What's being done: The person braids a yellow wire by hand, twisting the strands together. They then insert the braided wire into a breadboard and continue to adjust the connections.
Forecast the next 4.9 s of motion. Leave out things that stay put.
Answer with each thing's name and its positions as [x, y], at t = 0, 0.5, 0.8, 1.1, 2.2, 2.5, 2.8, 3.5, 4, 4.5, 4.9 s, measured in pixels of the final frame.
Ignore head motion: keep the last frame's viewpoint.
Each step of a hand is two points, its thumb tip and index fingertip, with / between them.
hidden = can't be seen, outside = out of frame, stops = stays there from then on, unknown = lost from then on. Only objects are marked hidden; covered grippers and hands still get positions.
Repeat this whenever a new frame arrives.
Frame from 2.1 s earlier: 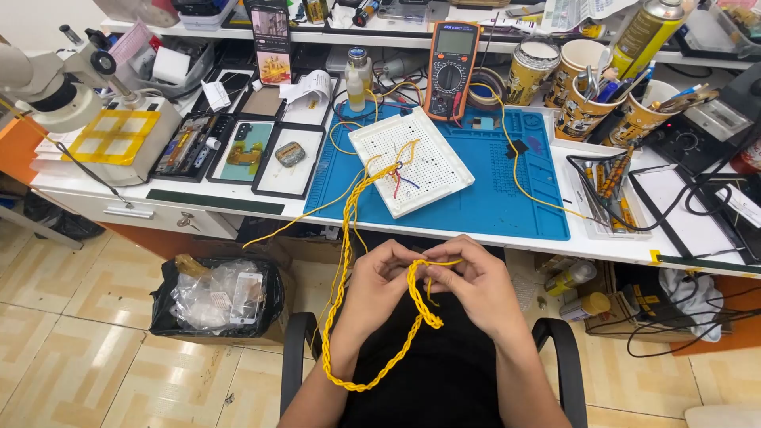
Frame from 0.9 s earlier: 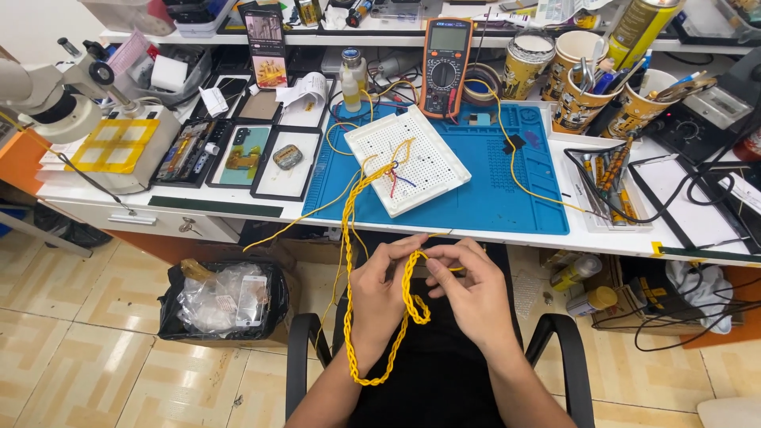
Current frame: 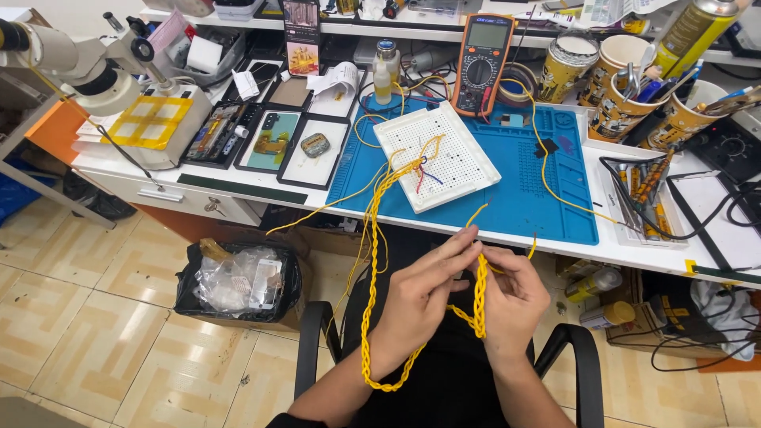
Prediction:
braided yellow wire: [378, 386] [365, 377] [367, 373] [378, 374] [368, 377] [376, 379] [393, 379] [376, 384] [373, 380] [388, 381] [384, 380]
left hand: [455, 275]/[483, 249] [459, 278]/[465, 258] [455, 268]/[461, 246] [438, 253]/[444, 242] [454, 276]/[462, 258] [445, 264]/[466, 253] [450, 259]/[465, 245] [455, 265]/[459, 247] [460, 273]/[456, 250] [449, 258]/[447, 257] [458, 264]/[460, 268]
right hand: [474, 260]/[482, 252] [469, 275]/[472, 266] [468, 272]/[467, 250] [466, 268]/[453, 252] [466, 270]/[462, 258] [470, 267]/[461, 252] [471, 265]/[464, 252] [470, 263]/[460, 253] [468, 266]/[466, 255] [470, 273]/[458, 250] [461, 273]/[460, 256]

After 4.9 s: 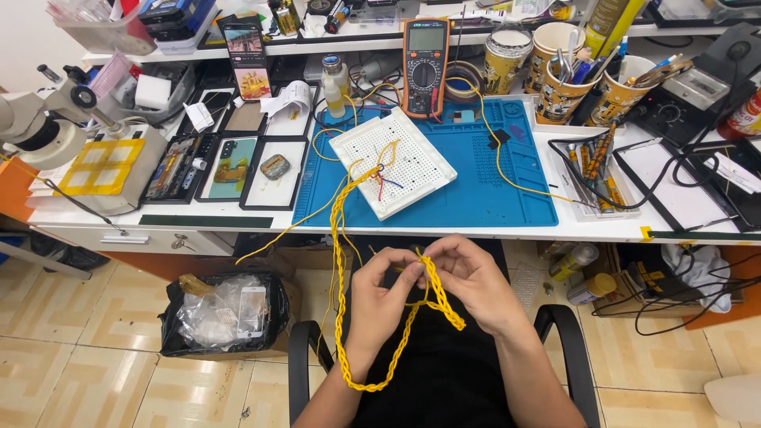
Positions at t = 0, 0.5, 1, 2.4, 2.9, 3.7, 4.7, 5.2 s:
braided yellow wire: [365, 388] [346, 385] [371, 388] [355, 387] [345, 390] [362, 383] [353, 388] [355, 389]
left hand: [422, 262]/[424, 265] [429, 288]/[426, 268] [411, 258]/[418, 251] [424, 265]/[425, 271] [427, 272]/[429, 271] [406, 257]/[409, 245] [416, 269]/[430, 245] [422, 269]/[420, 246]
right hand: [428, 269]/[425, 253] [429, 278]/[429, 263] [440, 265]/[426, 248] [421, 271]/[410, 253] [430, 271]/[418, 254] [425, 268]/[418, 256] [435, 257]/[431, 248] [426, 263]/[424, 251]

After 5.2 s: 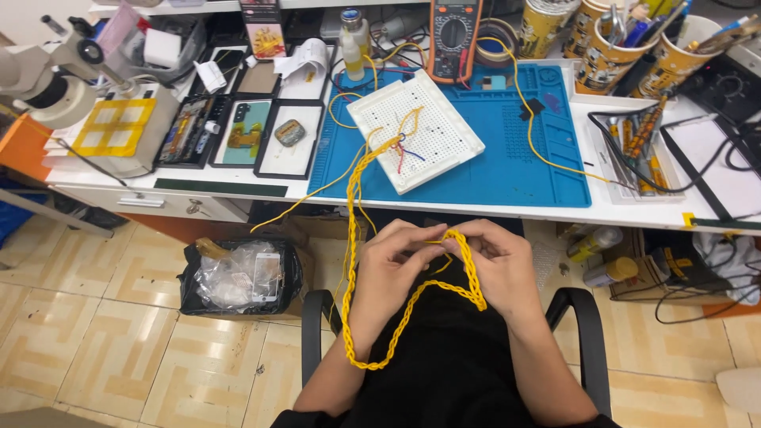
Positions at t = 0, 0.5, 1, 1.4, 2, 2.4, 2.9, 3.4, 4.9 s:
left hand: [441, 249]/[440, 224] [422, 233]/[424, 223] [434, 244]/[439, 228] [432, 244]/[439, 229] [435, 245]/[455, 218] [429, 239]/[435, 222] [436, 233]/[440, 223] [437, 246]/[444, 224] [440, 246]/[428, 210]
right hand: [445, 242]/[444, 230] [446, 236]/[431, 220] [438, 242]/[437, 225] [447, 241]/[446, 232] [449, 240]/[446, 234] [445, 248]/[433, 232] [444, 253]/[441, 229] stops

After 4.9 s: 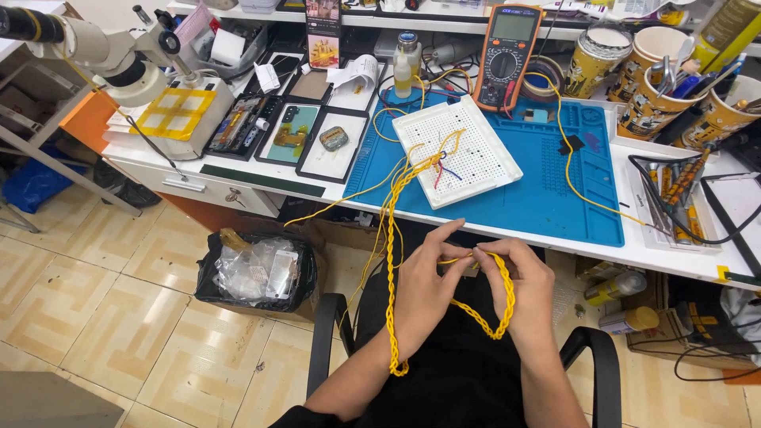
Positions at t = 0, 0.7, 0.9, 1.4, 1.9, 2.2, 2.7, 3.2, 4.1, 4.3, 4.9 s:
braided yellow wire: [398, 372] [400, 373] [403, 369] [390, 363] [384, 357] [380, 358] [372, 353] [386, 364] [391, 325] [383, 277] [375, 244]
left hand: [469, 261]/[463, 224] [484, 267]/[483, 240] [474, 261]/[483, 240] [471, 260]/[469, 235] [476, 266]/[474, 256] [474, 279]/[482, 274] [465, 294]/[466, 285] [465, 274]/[459, 260] [473, 256]/[469, 255] [472, 244]/[468, 249] [462, 241]/[456, 241]
right hand: [480, 254]/[476, 245] [482, 250]/[481, 241] [486, 250]/[485, 241] [483, 250]/[481, 240] [486, 253]/[484, 247] [484, 260]/[481, 252] [470, 273]/[466, 263] [479, 275]/[477, 261] [537, 19]/outside [469, 23]/outside [441, 25]/outside

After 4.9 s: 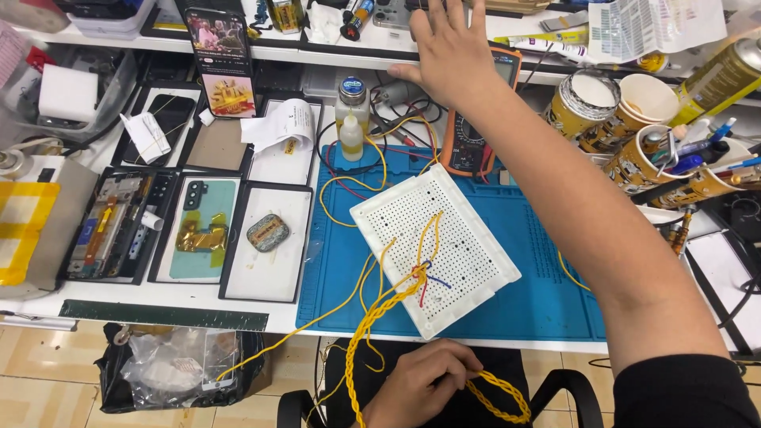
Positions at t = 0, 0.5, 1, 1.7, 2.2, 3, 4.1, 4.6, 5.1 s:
braided yellow wire: [353, 398] [352, 397] [362, 422] outside [476, 385] [518, 379] outside outside outside
left hand: [461, 372]/[458, 385] [462, 370]/[453, 386] [471, 371]/[457, 377] [503, 396]/[509, 401] outside [590, 69]/[606, 57] [695, 159]/[678, 161] outside outside
right hand: [389, 63]/[422, 21] [386, 65]/[421, 24] [425, 89]/[456, 93] [517, 394]/[503, 387] [536, 379]/[525, 363] [556, 404]/[541, 403] [567, 389]/[550, 381] outside outside

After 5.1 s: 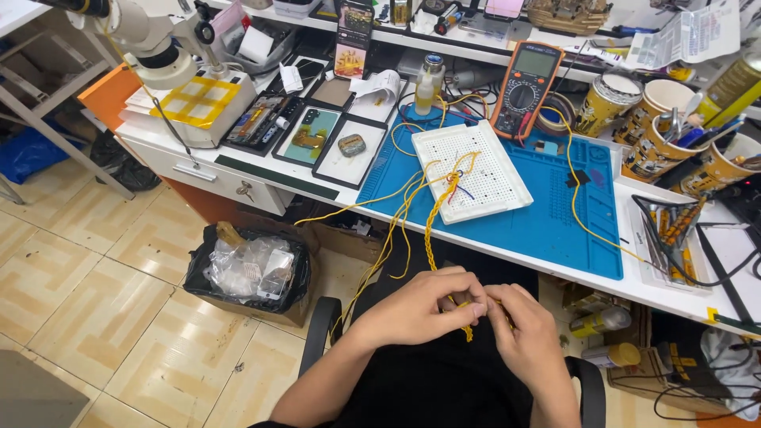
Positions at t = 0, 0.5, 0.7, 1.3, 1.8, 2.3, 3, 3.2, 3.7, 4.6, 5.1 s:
braided yellow wire: [467, 335] [475, 336] [468, 280] [451, 343] [430, 285] [465, 341] [439, 354] [458, 252] [430, 373] [456, 256] [428, 369]
thin rubber band: hidden [482, 294] [492, 300] [479, 296] [512, 304] [472, 288] [475, 290] [496, 281] [498, 296] [493, 294] [491, 294]
left hand: [483, 307]/[482, 312] [482, 310]/[482, 313] [493, 358]/[490, 356] [480, 285]/[483, 296] [505, 339]/[509, 335] [477, 284]/[504, 288] [474, 274]/[494, 284] [501, 302]/[516, 307] [493, 278]/[503, 290] [518, 317]/[537, 317] [485, 274]/[485, 294]
right hand: [486, 303]/[477, 298] [503, 287]/[502, 282] [520, 275]/[515, 279] [473, 310]/[479, 312] [529, 275]/[516, 278] [483, 299]/[477, 292] [486, 300]/[487, 299] [507, 281]/[509, 275] [500, 314]/[493, 311] [512, 304]/[506, 287] [500, 315]/[493, 315]

